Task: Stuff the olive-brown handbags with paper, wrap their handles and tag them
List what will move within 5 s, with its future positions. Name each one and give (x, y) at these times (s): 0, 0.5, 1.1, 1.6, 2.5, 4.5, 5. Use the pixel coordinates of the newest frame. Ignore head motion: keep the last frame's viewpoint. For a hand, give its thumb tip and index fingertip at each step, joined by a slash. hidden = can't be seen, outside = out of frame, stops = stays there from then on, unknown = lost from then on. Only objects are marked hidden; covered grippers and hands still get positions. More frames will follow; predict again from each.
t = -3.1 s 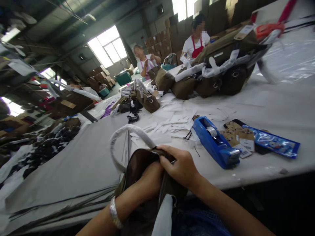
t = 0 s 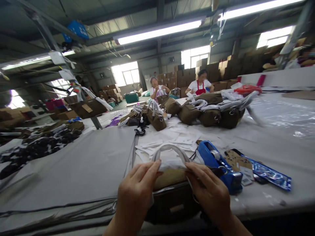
olive-brown handbag with white-wrapped handles: (172, 195) (172, 196) (171, 194) (148, 173) (146, 169) (145, 167) (142, 173)
left hand: (157, 172)/(162, 162) (167, 177)/(163, 157) (147, 155)/(155, 172) (133, 153)/(134, 161) (134, 158)/(137, 160) (142, 163)/(145, 175) unknown
right hand: (189, 173)/(185, 165) (184, 182)/(186, 164) (180, 186)/(180, 164) (196, 162)/(193, 159) (188, 152)/(190, 150) (194, 134)/(196, 133) (194, 131)/(196, 132)

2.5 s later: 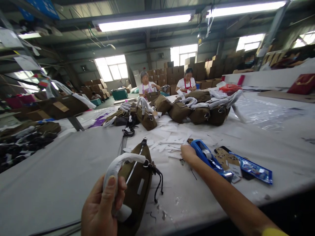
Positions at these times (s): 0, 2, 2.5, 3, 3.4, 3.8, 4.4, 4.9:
olive-brown handbag with white-wrapped handles: (132, 187) (131, 185) (127, 194) (123, 203) (120, 212) (126, 208) (126, 211) (125, 234)
white serrated handle tie strip: hidden hidden hidden (184, 155) (167, 227) (149, 200) (142, 184) (150, 197)
left hand: (115, 176)/(120, 175) (126, 182)/(132, 195) unknown
right hand: (180, 152)/(182, 150) (186, 133)/(187, 132) (185, 130)/(187, 131) (168, 143)/(166, 138) (151, 188)/(148, 190) (152, 199)/(153, 201) (141, 189)/(143, 195) (154, 194)/(145, 179)

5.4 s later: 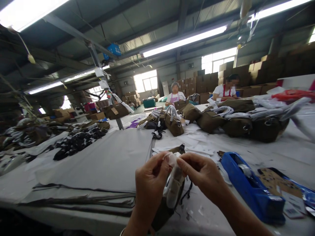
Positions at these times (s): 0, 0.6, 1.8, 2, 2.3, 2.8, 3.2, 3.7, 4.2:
olive-brown handbag with white-wrapped handles: (167, 193) (167, 195) (169, 175) (173, 169) (166, 170) stops
white serrated handle tie strip: (173, 159) (175, 163) (161, 145) (164, 146) (162, 164) stops
thin tag string fastener: hidden hidden hidden hidden hidden hidden (202, 174) (198, 164) (202, 161)
left hand: (169, 159)/(171, 155) (171, 164)/(169, 153) (167, 148)/(163, 143) (166, 149)/(167, 140) (161, 156)/(161, 143) (182, 200)/(190, 191) (194, 192)/(196, 183) (193, 190)/(194, 185) (196, 190)/(197, 190)
right hand: (176, 161)/(176, 169) (175, 165)/(174, 166) (201, 196)/(193, 190) (214, 194)/(207, 189) (218, 178)/(216, 172) (208, 165)/(205, 166) (203, 176)/(199, 177) (197, 165)/(195, 168) (199, 162)/(198, 166)

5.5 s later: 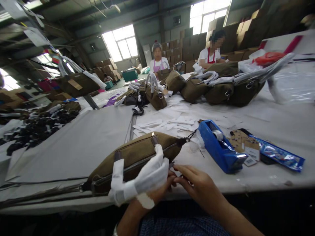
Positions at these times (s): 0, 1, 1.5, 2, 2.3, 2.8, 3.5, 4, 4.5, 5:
olive-brown handbag with white-wrapped handles: hidden (152, 159) (164, 152) (163, 155) (163, 151) stops
white serrated handle tie strip: hidden (105, 162) (151, 132) (151, 136) stops
thin tag string fastener: hidden hidden (198, 172) (183, 166) (188, 158) (185, 157) (201, 152) (249, 153) (198, 154) (192, 153)
right hand: (178, 178)/(172, 170) (181, 148)/(176, 147) (200, 173)/(195, 167) (187, 169)/(182, 168) (193, 163)/(188, 157) (193, 162)/(188, 157) (215, 158)/(218, 156) (231, 167)/(243, 156) (202, 160)/(197, 156) (202, 157)/(195, 152)

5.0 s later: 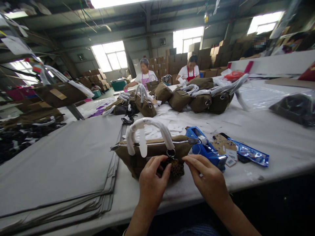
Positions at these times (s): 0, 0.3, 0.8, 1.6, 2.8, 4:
thin tag string fastener: (181, 159) (178, 159) (175, 158) (179, 160) (178, 162) (177, 164)
left hand: (168, 165)/(168, 159) (169, 165)/(169, 159) (165, 161)/(167, 156) (160, 155)/(160, 155) (175, 163)/(178, 164) (176, 166)/(178, 168)
right hand: (190, 162)/(183, 158) (186, 163)/(180, 159) (182, 161)/(178, 156) (199, 166)/(198, 161) (181, 163)/(181, 159) (182, 164)/(180, 165)

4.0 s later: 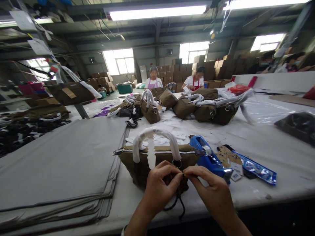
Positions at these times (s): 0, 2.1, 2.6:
white wrapping paper sheet: hidden (231, 132) (231, 148)
right hand: (188, 173)/(186, 174) (232, 125)/(233, 127) (257, 143)/(246, 143)

